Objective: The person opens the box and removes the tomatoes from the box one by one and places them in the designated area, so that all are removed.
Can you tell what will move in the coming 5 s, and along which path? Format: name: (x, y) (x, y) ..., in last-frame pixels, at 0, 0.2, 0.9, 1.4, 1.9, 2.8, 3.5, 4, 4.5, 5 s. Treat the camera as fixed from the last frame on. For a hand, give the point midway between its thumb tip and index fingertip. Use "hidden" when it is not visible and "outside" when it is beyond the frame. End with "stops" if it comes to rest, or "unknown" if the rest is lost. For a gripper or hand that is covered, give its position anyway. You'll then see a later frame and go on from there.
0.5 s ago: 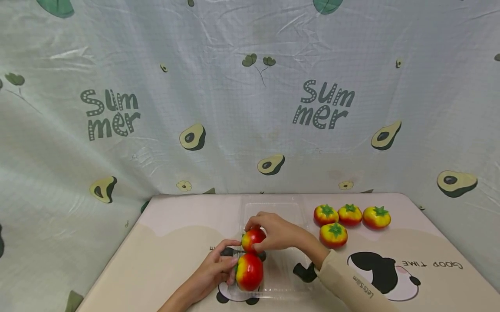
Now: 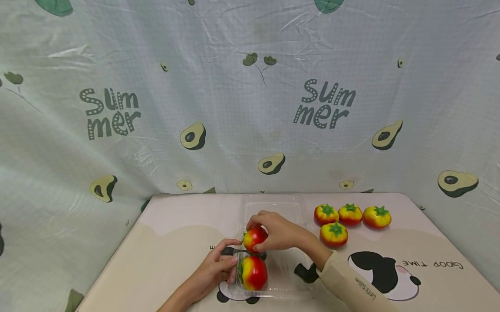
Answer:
red and yellow tomato: (255, 239) (256, 239) (262, 232) (276, 226) (296, 222) (322, 221) (338, 215) (350, 215) (358, 216) (361, 217)
right hand: (248, 242) (249, 242) (254, 235) (268, 229) (288, 223) (316, 220) (333, 213) (344, 211) (353, 212) (356, 213)

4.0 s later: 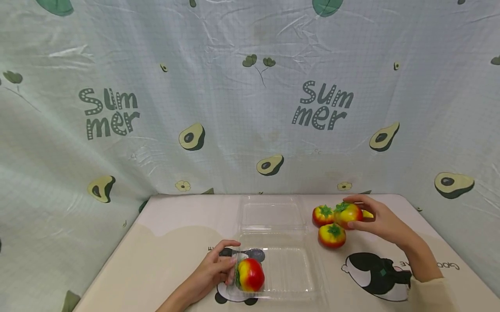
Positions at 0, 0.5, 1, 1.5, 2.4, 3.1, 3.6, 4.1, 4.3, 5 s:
red and yellow tomato: (348, 216) (356, 216) (359, 218) (360, 221) (358, 228) stops
right hand: (342, 211) (351, 212) (354, 214) (355, 217) (354, 224) (353, 226) stops

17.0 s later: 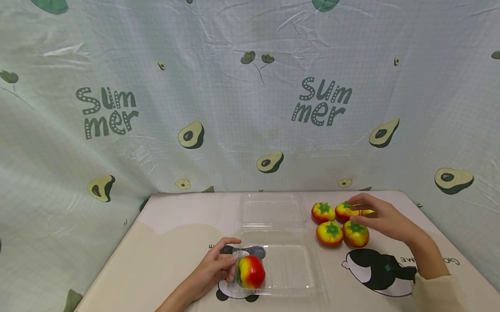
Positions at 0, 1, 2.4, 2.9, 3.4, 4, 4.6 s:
right hand: (344, 211) (321, 224) (305, 239) (305, 238) (303, 240) (296, 245) (283, 255)

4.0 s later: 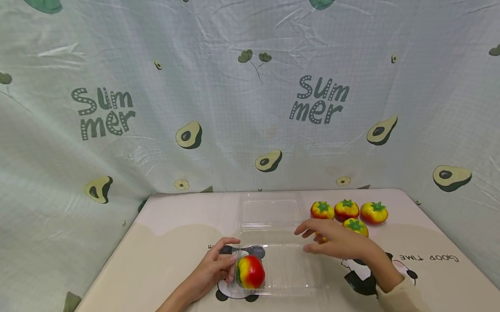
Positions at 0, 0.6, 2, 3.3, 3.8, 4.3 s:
red and yellow tomato: (251, 272) (251, 272) (250, 272) (254, 272) (270, 261) (288, 247)
right hand: (296, 243) (283, 253) (245, 269) (246, 270) (263, 258) (282, 244)

